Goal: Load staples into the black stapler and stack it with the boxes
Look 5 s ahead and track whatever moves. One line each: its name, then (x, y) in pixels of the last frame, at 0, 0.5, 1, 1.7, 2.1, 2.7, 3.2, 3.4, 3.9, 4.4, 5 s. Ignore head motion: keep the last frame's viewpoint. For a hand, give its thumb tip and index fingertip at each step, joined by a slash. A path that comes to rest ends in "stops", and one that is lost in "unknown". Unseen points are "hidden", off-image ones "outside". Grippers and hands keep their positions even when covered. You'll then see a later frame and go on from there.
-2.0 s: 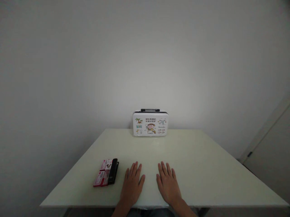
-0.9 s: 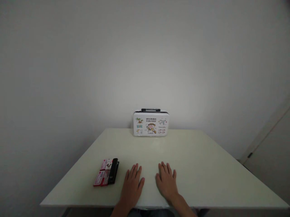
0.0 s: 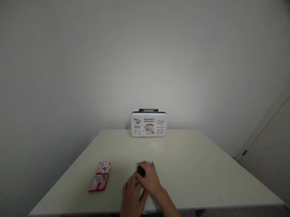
red and white staple box: (102, 182) (102, 182) (121, 183) (146, 184) (143, 184) (151, 184) (148, 185) stops
left hand: (143, 189)/(142, 178) (138, 184)/(136, 172) unknown
right hand: (141, 174)/(138, 164) (161, 160)/(158, 158) (156, 182)/(155, 181) (154, 180)/(152, 180) (150, 181)/(147, 180) (154, 189)/(151, 180) (151, 189)/(150, 186) (151, 190)/(150, 187) (145, 173)/(144, 171) (143, 174)/(142, 172) (144, 175)/(143, 173)

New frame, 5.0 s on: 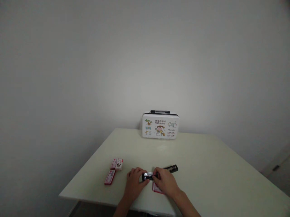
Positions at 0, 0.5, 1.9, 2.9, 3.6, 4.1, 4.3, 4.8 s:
red and white staple box: (157, 189) (157, 189) (154, 181) (155, 184) (155, 184) hidden hidden hidden
red and white staple box: (110, 177) (110, 177) (110, 177) (149, 177) (154, 184) (154, 184) (154, 184) hidden
red and white staple box: (114, 164) (114, 164) (114, 164) (114, 164) (112, 173) (154, 179) stops
small white printed box: (119, 164) (119, 164) (119, 164) (119, 164) (119, 164) (119, 164) (119, 164) (144, 163)
left hand: (148, 180)/(148, 174) (148, 180)/(148, 173) (153, 190)/(155, 171) (149, 189)/(150, 173) (114, 176)/(115, 165) (157, 190)/(157, 171) (148, 177)/(146, 165) (144, 162)/(143, 162)

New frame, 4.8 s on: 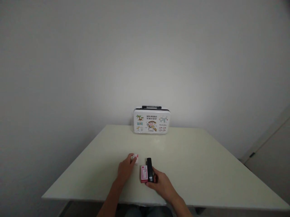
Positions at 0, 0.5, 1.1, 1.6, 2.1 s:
black stapler: (150, 170) (154, 170) (191, 169) stops
red and white staple box: (144, 173) (150, 174) (187, 172) stops
small white printed box: (135, 159) (147, 161) (183, 161) stops
left hand: (135, 157)/(134, 157) (148, 162)/(147, 162) (179, 157)/(173, 157) (134, 174)/(134, 164) (134, 176)/(134, 164)
right hand: (148, 185)/(149, 168) (153, 185)/(152, 175) (196, 179)/(193, 164) (157, 176)/(158, 164) (158, 176)/(158, 165)

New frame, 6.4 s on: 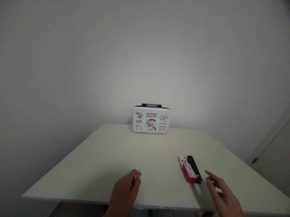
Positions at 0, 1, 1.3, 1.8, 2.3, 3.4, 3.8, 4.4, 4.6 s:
black stapler: (194, 169) (164, 166) stops
red and white staple box: hidden hidden (144, 172) (144, 172) (146, 169) (149, 181) (149, 182) (153, 182) (154, 182)
red and white staple box: hidden hidden (137, 164) (133, 159) stops
red and white staple box: (190, 171) (147, 168) (137, 159) (120, 169) (117, 170) stops
small white printed box: (183, 161) (147, 157) (147, 151) stops
left hand: (138, 178)/(141, 177) (148, 170)/(146, 163) (139, 161)/(137, 155) (122, 169)/(119, 165) (147, 170)/(144, 158) (150, 188)/(152, 176) (149, 191)/(149, 181) (146, 189)/(148, 179) (145, 188)/(148, 176)
right hand: (207, 184)/(205, 173) (164, 164)/(165, 159) (163, 165)/(164, 160) (163, 165)/(165, 160) (163, 165)/(166, 159) unknown

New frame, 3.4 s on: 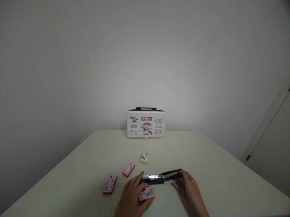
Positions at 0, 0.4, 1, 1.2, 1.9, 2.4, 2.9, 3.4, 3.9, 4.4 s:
black stapler: (161, 177) (162, 178) (162, 178) (162, 178) (162, 178) (162, 178) (162, 178) (162, 178) (162, 178) (154, 178)
red and white staple box: (146, 193) (147, 196) (150, 195) (152, 194) (148, 194) (143, 195) (143, 194) (155, 192) (152, 193) (152, 193)
left hand: (148, 202)/(150, 188) (147, 207)/(146, 194) (144, 204)/(145, 192) (142, 203)/(145, 188) (143, 203)/(146, 190) (145, 202)/(144, 193) (143, 202)/(144, 193) (143, 200)/(144, 186) (152, 203)/(151, 182) (152, 203)/(151, 184)

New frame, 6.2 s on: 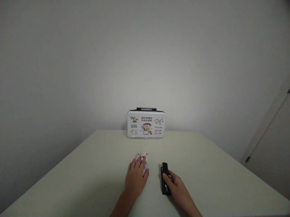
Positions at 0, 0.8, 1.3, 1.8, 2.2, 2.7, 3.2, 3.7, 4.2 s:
black stapler: (165, 178) (109, 175) stops
red and white staple box: (145, 170) (119, 178) (100, 184) stops
red and white staple box: (138, 157) (99, 166) (98, 170) stops
small white printed box: (145, 157) (106, 165) (105, 168) stops
left hand: (146, 170)/(146, 157) (101, 178)/(105, 167) (142, 182)/(144, 169) (145, 183)/(143, 168) stops
right hand: (164, 174)/(161, 172) (110, 172)/(113, 168) (164, 175)/(164, 165) unknown

